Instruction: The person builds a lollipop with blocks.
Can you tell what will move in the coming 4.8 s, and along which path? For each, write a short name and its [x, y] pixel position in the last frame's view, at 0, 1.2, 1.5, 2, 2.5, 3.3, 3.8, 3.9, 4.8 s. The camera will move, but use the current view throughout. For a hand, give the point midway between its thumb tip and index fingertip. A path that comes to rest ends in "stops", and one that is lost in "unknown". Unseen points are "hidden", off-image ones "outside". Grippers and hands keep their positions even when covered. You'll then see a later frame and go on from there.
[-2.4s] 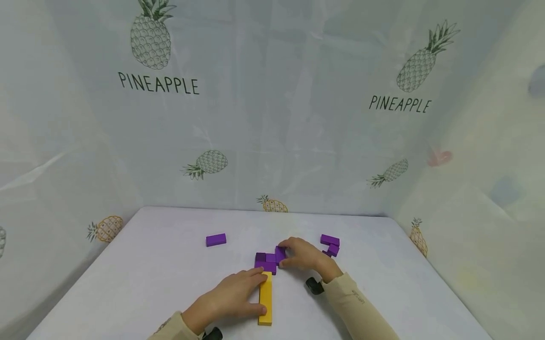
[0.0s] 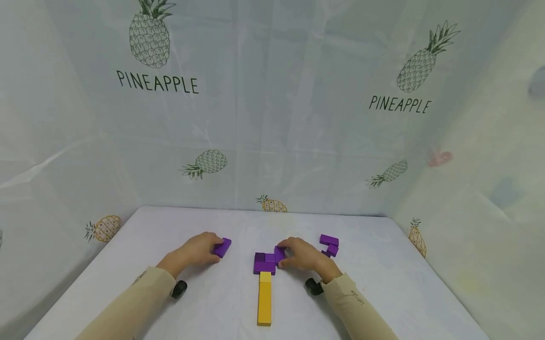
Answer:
purple rectangular block: [222, 247] [244, 253] [249, 253] stops
left hand: [219, 255] [244, 262] [248, 261] stops
right hand: [279, 259] [279, 259] [279, 259] [279, 259] [279, 259] [284, 254] [310, 259] [314, 260] [322, 261]

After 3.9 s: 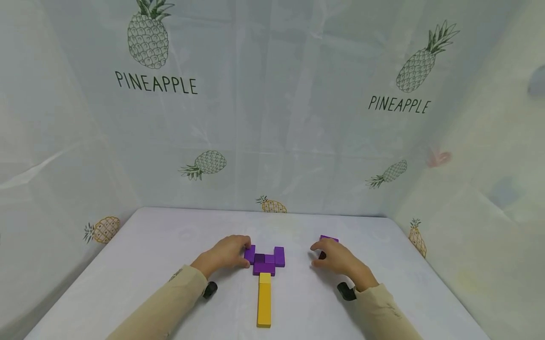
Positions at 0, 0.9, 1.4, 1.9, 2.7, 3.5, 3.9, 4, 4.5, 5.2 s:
dark purple cube: [324, 255] [322, 257] [318, 258] [315, 259] [284, 245] [260, 248] stops
right hand: [314, 261] [322, 261] [317, 264] [315, 264] [282, 249] [259, 251] [258, 252] [258, 252] [260, 249] [291, 251]

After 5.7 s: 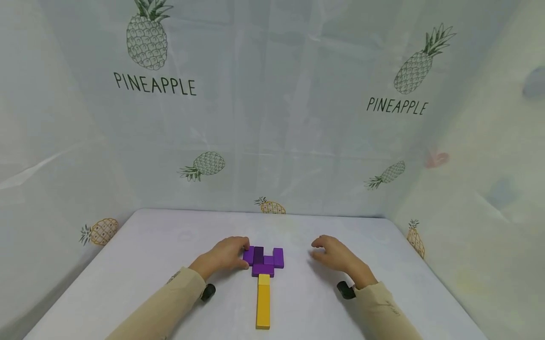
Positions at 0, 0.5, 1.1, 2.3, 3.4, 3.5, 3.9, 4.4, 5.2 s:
purple cube: [331, 251] [331, 251] [330, 253] [322, 255] [295, 247] [291, 247] [275, 248] [269, 250] [268, 251]
right hand: [315, 254] [327, 257] [330, 259] [324, 260] [295, 251] [291, 251] [275, 251] [268, 254] [267, 253]

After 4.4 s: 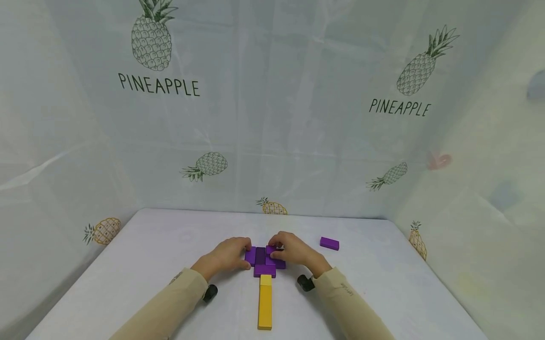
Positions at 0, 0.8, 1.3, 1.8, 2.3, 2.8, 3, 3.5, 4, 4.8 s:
right hand: [270, 254] [269, 254] [269, 255] [278, 258] [281, 262] [287, 257] [299, 252] [324, 244] [334, 246] [326, 246]

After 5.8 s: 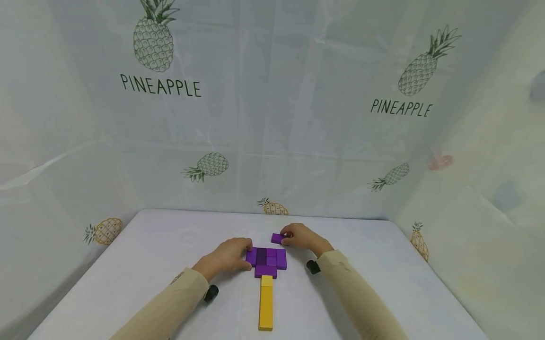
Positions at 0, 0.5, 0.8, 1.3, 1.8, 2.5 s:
purple rectangular block: [280, 240] [269, 243] stops
right hand: [282, 242] [270, 244] stops

